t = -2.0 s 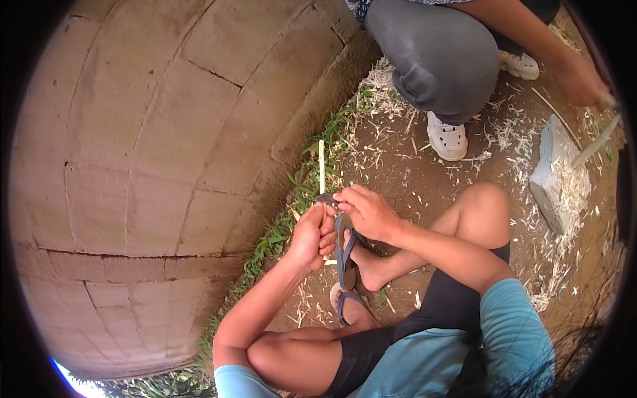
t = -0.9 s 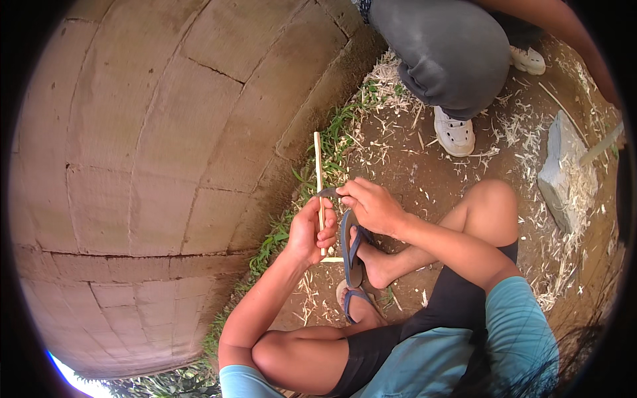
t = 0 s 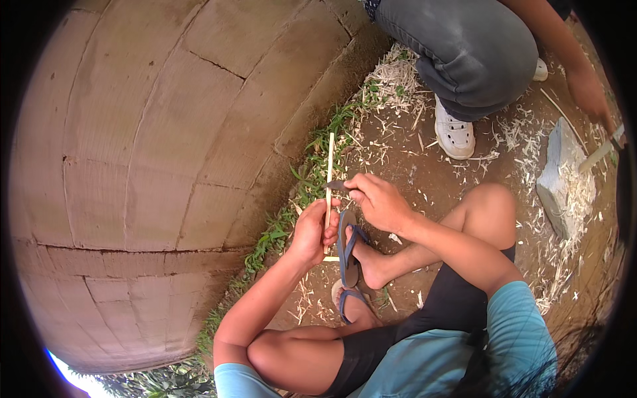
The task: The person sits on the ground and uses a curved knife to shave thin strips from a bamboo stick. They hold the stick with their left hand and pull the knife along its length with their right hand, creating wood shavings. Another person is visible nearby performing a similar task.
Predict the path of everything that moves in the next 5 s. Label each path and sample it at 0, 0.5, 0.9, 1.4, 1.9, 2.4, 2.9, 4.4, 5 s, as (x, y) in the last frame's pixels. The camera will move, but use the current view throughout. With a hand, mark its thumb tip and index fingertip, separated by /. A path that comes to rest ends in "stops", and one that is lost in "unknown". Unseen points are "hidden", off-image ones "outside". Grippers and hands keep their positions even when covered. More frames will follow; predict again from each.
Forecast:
thin pale bamboo stick: (329, 193) (353, 207) (330, 199) (332, 204) (334, 195) (326, 182) (343, 170) (325, 175) (316, 181)
curved knife with wooden handle: (356, 192) (397, 155) (358, 205) (365, 211) (357, 212) (351, 206) (363, 195) (355, 197) (348, 208)
left hand: (324, 201)/(335, 203) (346, 224)/(354, 232) (331, 209)/(340, 212) (333, 213)/(341, 207) (329, 212)/(335, 206) (326, 209)/(332, 199) (338, 206)/(348, 205) (327, 204)/(333, 206) (324, 218)/(329, 217)
right hand: (354, 191)/(351, 184) (385, 143)/(385, 141) (354, 205)/(351, 198) (356, 202)/(353, 196) (356, 213)/(351, 205) (347, 209)/(342, 201) (362, 200)/(358, 191) (352, 199)/(348, 192) (346, 214)/(338, 206)

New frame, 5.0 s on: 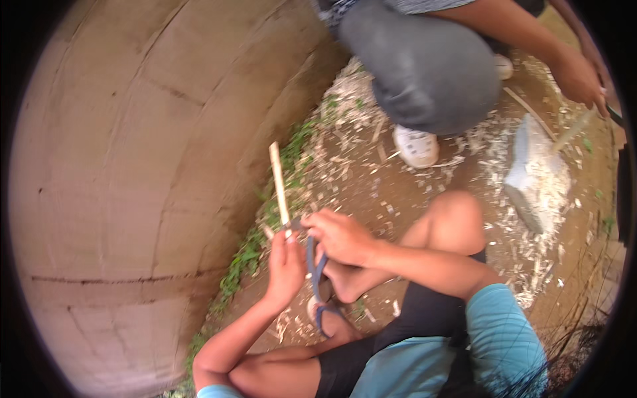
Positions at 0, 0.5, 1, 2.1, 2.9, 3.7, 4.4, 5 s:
thin pale bamboo stick: (282, 201) (304, 204) (312, 195) (286, 189) (314, 228) (302, 210) (302, 212) (313, 209)
curved knife with wooden handle: (316, 226) (322, 226) (324, 220) (338, 219) (336, 213) (330, 207) (324, 214) (349, 173)
left hand: (293, 237)/(298, 235) (296, 226)/(307, 233) (309, 222)/(314, 230) (286, 212)/(298, 215) (302, 219)/(322, 230) (297, 214)/(311, 214) (296, 220)/(310, 220) (308, 235)/(320, 236)
right hand: (314, 232)/(306, 225) (320, 228)/(316, 220) (319, 225)/(320, 214) (317, 210)/(314, 203) (328, 217)/(315, 217) (324, 213)/(319, 197) (320, 218)/(316, 210) (337, 169)/(336, 162)

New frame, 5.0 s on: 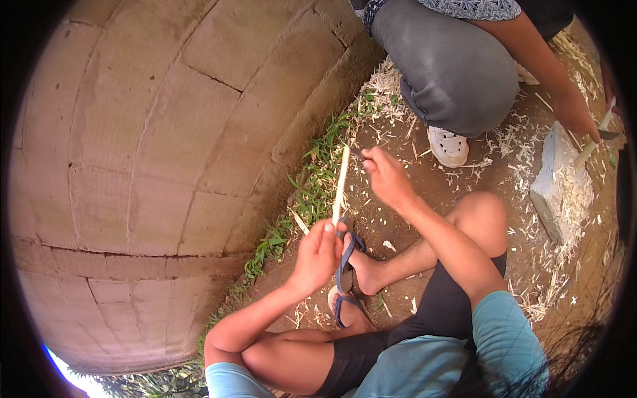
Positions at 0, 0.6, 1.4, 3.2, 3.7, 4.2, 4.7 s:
thin pale bamboo stick: (338, 201) (320, 199) (317, 202) (325, 200) (329, 201) (326, 198) (334, 213)
curved knife with wooden handle: (376, 169) (347, 210) (368, 199) (348, 211) (377, 194) (352, 205) (368, 167)
left hand: (331, 225)/(343, 227) (317, 211)/(329, 210) (317, 219)/(324, 220) (321, 220)/(333, 220) (327, 224)/(338, 219) (327, 218)/(333, 212) (328, 231)/(331, 228)
right hand: (365, 164)/(364, 158) (342, 213)/(339, 205) (354, 190)/(355, 178) (346, 215)/(345, 208) (365, 185)/(369, 177) (348, 206)/(347, 196) (368, 164)/(371, 160)

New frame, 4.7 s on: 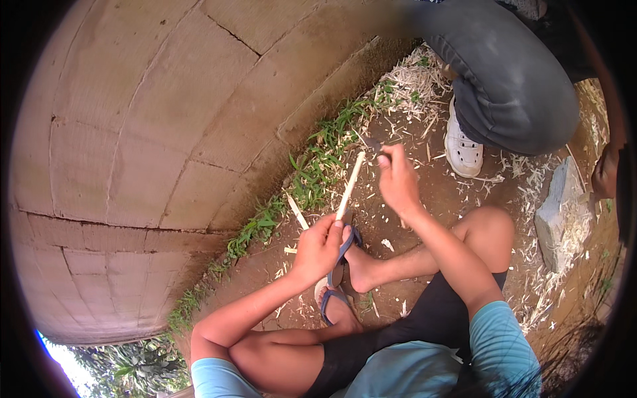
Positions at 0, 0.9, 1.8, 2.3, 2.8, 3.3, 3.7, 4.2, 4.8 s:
thin pale bamboo stick: (344, 204) (323, 208) (322, 195) (277, 132) (323, 143) (350, 167) (351, 170) (354, 161) (348, 166)
curved knife with wooden handle: (386, 160) (358, 213) (360, 238) (398, 185) (397, 192) (385, 182) (382, 180) (381, 173) (376, 175)
left hand: (335, 223)/(338, 220) (324, 214)/(323, 214) (320, 201)/(320, 202) (278, 151)/(282, 143) (319, 156)/(327, 151) (346, 174)/(351, 169) (348, 173)/(353, 176) (345, 176)/(356, 181) (343, 175)/(354, 179)
right hand: (387, 157)/(390, 153) (357, 223)/(356, 205) (359, 243)/(357, 237) (389, 170)/(393, 155) (393, 177)/(382, 160) (382, 187)/(376, 167) (383, 183)/(377, 169) (388, 179)/(379, 164) (376, 184)/(371, 168)

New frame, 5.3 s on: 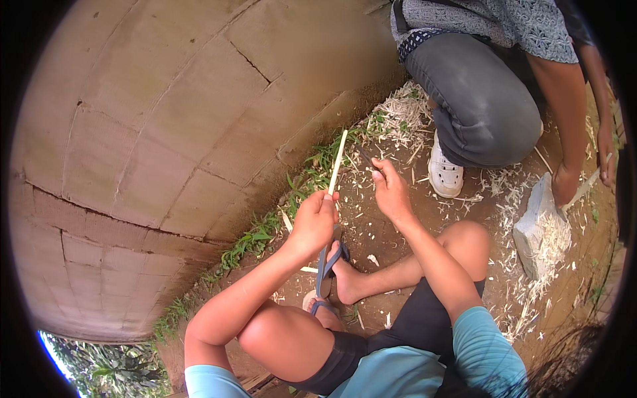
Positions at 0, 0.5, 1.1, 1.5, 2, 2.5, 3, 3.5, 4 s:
thin pale bamboo stick: (332, 185) (326, 191) (325, 192) (327, 200) (331, 201) (329, 199) stops
curved knife with wooden handle: (383, 179) (355, 181) (357, 184) (366, 192) (375, 196) (358, 210) (357, 218) (353, 214) (351, 214)
left hand: (329, 195)/(336, 198) (324, 198)/(330, 201) (322, 206)/(329, 209) (326, 209)/(329, 213) (327, 216)/(332, 220) (326, 213)/(330, 215) (328, 210)/(331, 214) stops
right hand: (372, 173)/(371, 164) (352, 184)/(349, 172) (357, 184)/(355, 172) (357, 193)/(360, 177) (365, 206)/(372, 186) (356, 218)/(356, 199) (358, 228)/(353, 198) (361, 232)/(346, 199) (361, 228)/(344, 199)

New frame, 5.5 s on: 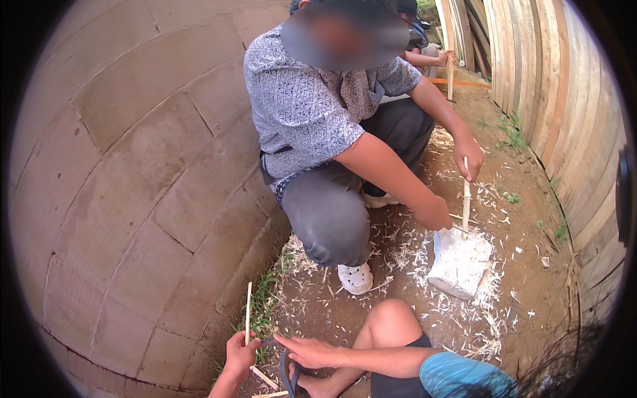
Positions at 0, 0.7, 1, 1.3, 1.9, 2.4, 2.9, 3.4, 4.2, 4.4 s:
thin pale bamboo stick: (248, 323) (237, 320) (235, 321) (232, 323) (243, 328) (251, 330) (254, 327) (253, 333) (260, 327) (259, 324)
curved knife with wooden handle: (287, 345) (289, 340) (287, 346) (284, 341) (287, 329) (287, 329) (278, 327) (278, 339) (287, 338) (282, 334)
left hand: (258, 340)/(255, 336) (250, 338)/(245, 335) (248, 339)/(243, 336) (245, 340)/(241, 338) (244, 334)/(253, 336) (250, 332)/(260, 333) (254, 333)/(263, 333) (254, 340)/(262, 340) (254, 335)/(264, 338) (254, 334)/(265, 337)
right hand: (292, 355)/(277, 333) (290, 348)/(287, 333) (288, 357)/(284, 344) (286, 349)/(282, 335) (290, 335)/(284, 318) (293, 338)/(282, 321) (293, 335)/(272, 324) (288, 344)/(272, 330) stops

